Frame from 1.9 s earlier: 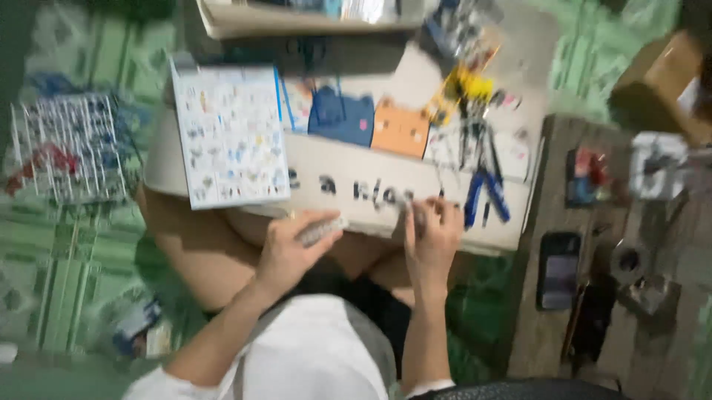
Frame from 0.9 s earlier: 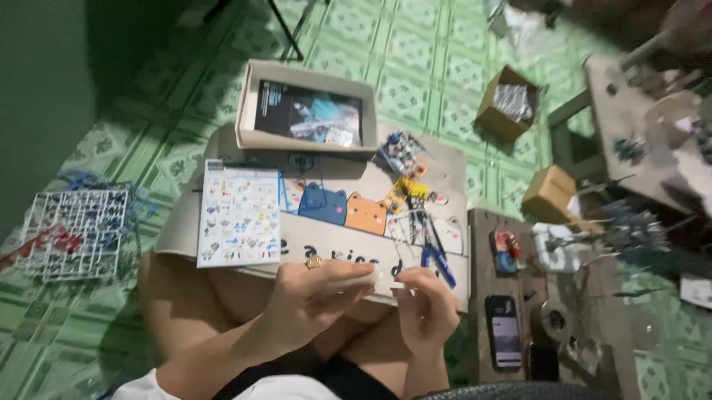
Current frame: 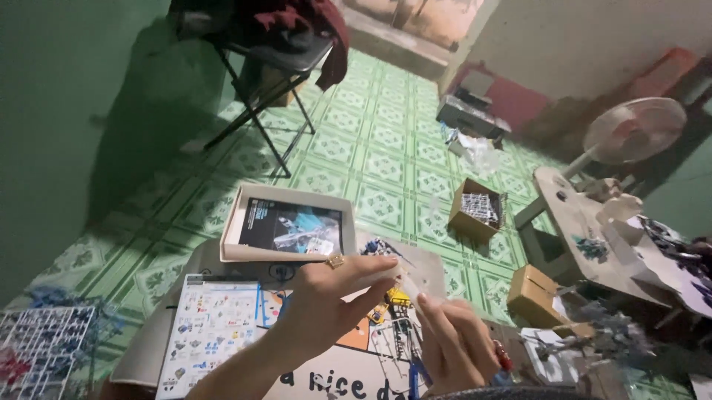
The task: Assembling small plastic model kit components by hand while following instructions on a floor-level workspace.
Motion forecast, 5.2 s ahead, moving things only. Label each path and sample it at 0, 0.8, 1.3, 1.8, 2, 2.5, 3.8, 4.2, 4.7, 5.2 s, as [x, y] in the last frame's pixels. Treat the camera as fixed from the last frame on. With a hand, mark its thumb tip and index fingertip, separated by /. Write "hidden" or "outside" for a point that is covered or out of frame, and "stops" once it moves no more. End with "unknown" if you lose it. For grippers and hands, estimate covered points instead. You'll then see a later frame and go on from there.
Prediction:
translucent white perforated stand bar: [376, 280] [385, 283] hidden hidden hidden [379, 276] [383, 294] [379, 290] [387, 303] [382, 301]
thin translucent white stand leg: [413, 291] [405, 288] [408, 288] [419, 291] [424, 292] [436, 296] [451, 293] [452, 298] [438, 301] [442, 306]
left hand: [387, 287]/[390, 263] [388, 290]/[400, 266] [390, 295]/[403, 269] [387, 295]/[398, 269] [394, 297]/[406, 274] [385, 291]/[393, 264] [389, 304]/[407, 280] [394, 305]/[402, 279] [394, 324]/[393, 295] [397, 319]/[398, 290]
right hand: [423, 313]/[423, 302] [418, 290]/[408, 281] [414, 293]/[414, 280] [421, 293]/[406, 285] [422, 293]/[421, 284] [438, 309]/[435, 288] [460, 302]/[438, 290] [457, 305]/[446, 299] [444, 305]/[435, 310] [447, 310]/[435, 312]

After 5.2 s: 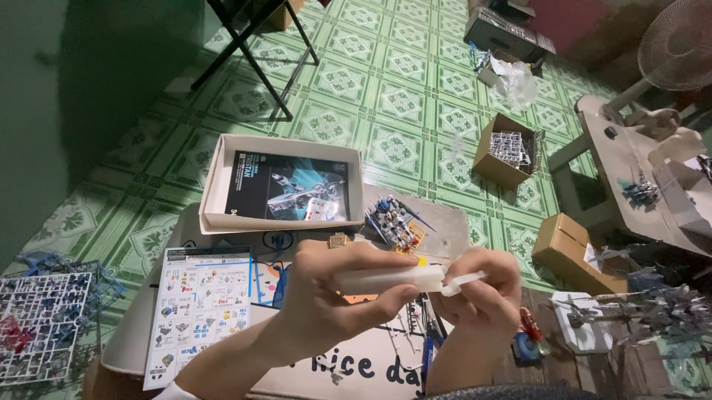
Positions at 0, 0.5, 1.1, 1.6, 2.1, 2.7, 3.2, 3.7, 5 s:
translucent white perforated stand bar: [389, 279] [381, 274] [383, 270] [385, 286] [383, 290] [383, 287] [386, 289] [386, 247] [386, 241]
thin translucent white stand leg: [463, 281] [472, 285] [469, 290] [433, 287] [429, 276] [429, 261] [438, 269] [437, 266] [423, 250]
left hand: [407, 300]/[409, 267] [404, 291]/[408, 260] [409, 285]/[416, 250] [408, 282]/[413, 259] [404, 275]/[410, 255] [406, 272]/[411, 248] [416, 279]/[418, 256] [403, 248]/[404, 224] [405, 250]/[405, 219]
right hand: [468, 286]/[453, 288] [470, 287]/[455, 279] [443, 287]/[462, 284] [436, 294]/[439, 276] [430, 282]/[434, 266] [428, 274]/[438, 265] [433, 271]/[443, 257] [426, 259]/[437, 239] [411, 259]/[406, 233]

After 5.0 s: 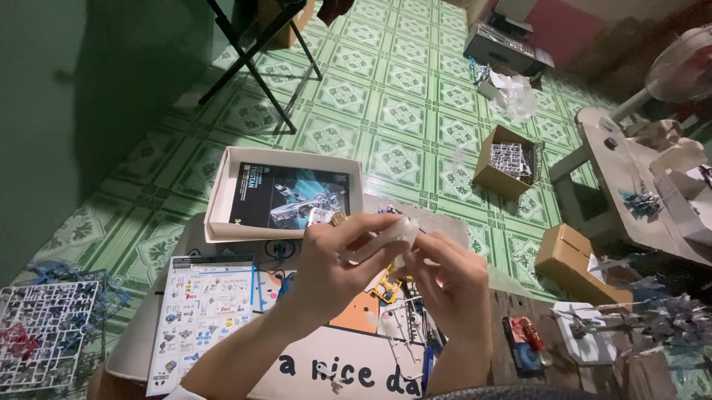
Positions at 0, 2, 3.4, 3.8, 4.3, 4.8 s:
translucent white perforated stand bar: [380, 242] [380, 236] [381, 227] [395, 234] [411, 245] [400, 215]
thin translucent white stand leg: [417, 250] hidden [424, 232] [454, 234] [439, 223] [412, 220]
left hand: [399, 251]/[399, 221] [402, 245]/[403, 214] [399, 242]/[396, 203] [412, 261]/[410, 204] [413, 273]/[418, 202] [392, 232]/[397, 203]
right hand: [406, 259]/[400, 234] [451, 368]/[452, 332] [419, 246]/[435, 232] [430, 233]/[448, 222] [442, 230]/[430, 221] [422, 237]/[421, 219]

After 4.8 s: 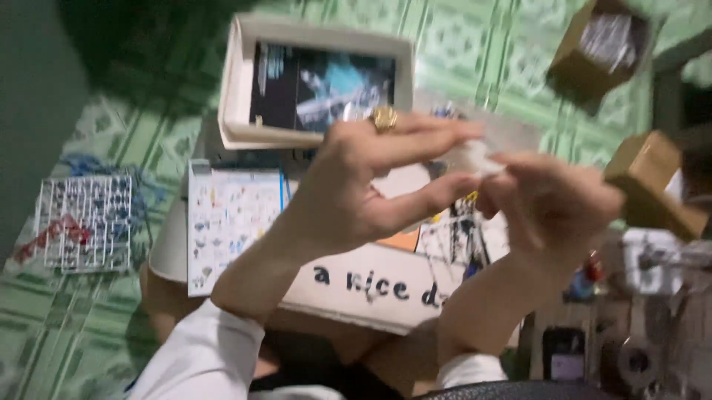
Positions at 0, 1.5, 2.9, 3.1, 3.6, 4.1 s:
translucent white perforated stand bar: [473, 158] [437, 154] [449, 207] [442, 206] [450, 229] [412, 243]
thin translucent white stand leg: [492, 169] [487, 149] [493, 199] [484, 200] [490, 214] [473, 265]
left hand: [465, 195]/[477, 145] [415, 107]/[445, 83] [456, 146]/[478, 127] [440, 148]/[474, 123] [464, 166]/[484, 151] [455, 188]/[479, 182]
right hand: [495, 187]/[502, 163] [565, 241]/[586, 187] [546, 256]/[530, 235] [570, 248]/[555, 213] [538, 219]/[518, 218] [392, 278]/[391, 266]

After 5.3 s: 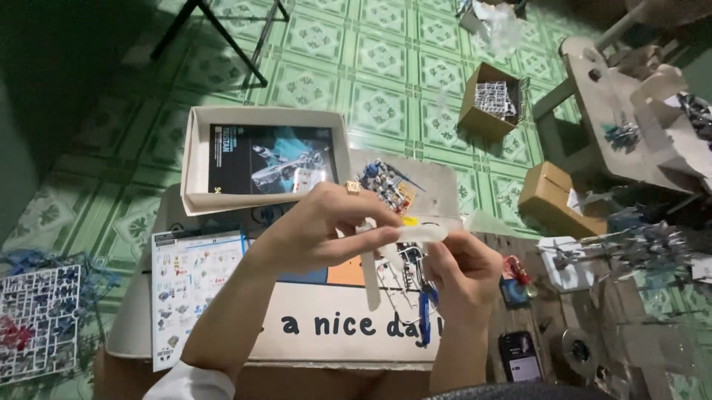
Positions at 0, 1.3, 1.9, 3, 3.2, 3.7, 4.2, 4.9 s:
translucent white perforated stand bar: [370, 272] [364, 271] [366, 269] [370, 243] [369, 242] [359, 264] [356, 256] [358, 254]
thin translucent white stand leg: [393, 258] [409, 272] [411, 271] [416, 256] [416, 256] [403, 272] [402, 269] [381, 234]
small translucent connector piece: [432, 236] [449, 283] [454, 284] [457, 268] [455, 269] [463, 236] [463, 214] [420, 243]
left hand: [394, 236]/[408, 231] [388, 263]/[402, 258] [388, 261]/[405, 257] [389, 248]/[396, 242] [391, 252]/[398, 247] [389, 210]/[414, 220] [392, 209]/[419, 198] [349, 213]/[363, 211]
right hand: [433, 243]/[427, 238] [441, 284]/[456, 272] [443, 279]/[445, 268] [450, 270]/[440, 256] [447, 269]/[439, 258] [461, 233]/[448, 216] [424, 216]/[420, 199] [429, 236]/[425, 225]

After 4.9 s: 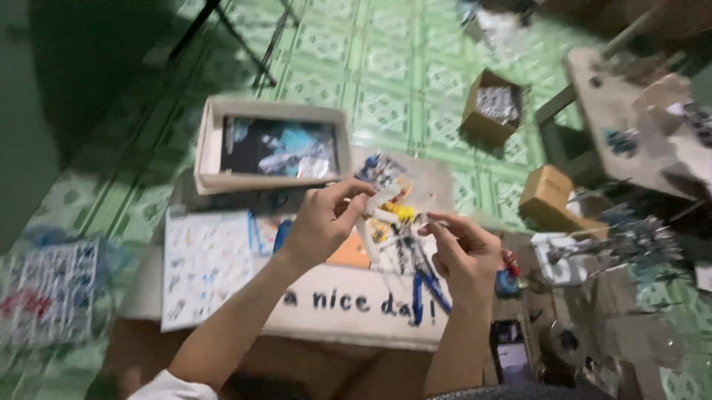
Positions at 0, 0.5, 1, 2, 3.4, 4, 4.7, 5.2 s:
translucent white perforated stand bar: [366, 236] [328, 295] [315, 297] [306, 316] [310, 294] [304, 294] [311, 297] [315, 297]
thin translucent white stand leg: [389, 218] [361, 291] [356, 295] [349, 321] [331, 289] [329, 289] [334, 292] [337, 292]
small translucent connector piece: [429, 221] hidden hidden hidden [344, 288] [328, 276] [320, 275] [319, 274]
left hand: [360, 196]/[373, 194] [336, 283]/[344, 269] [329, 285]/[327, 275] [316, 307]/[321, 298] [270, 325]/[281, 324] [317, 280]/[313, 259] [317, 276]/[317, 271] [316, 277]/[317, 273]
right hand: [436, 222]/[432, 211] [350, 298]/[354, 282] [344, 291]/[347, 279] [351, 317]/[334, 306] [351, 288]/[348, 281] [333, 277]/[330, 271] [332, 274]/[322, 272] [331, 274]/[320, 270]

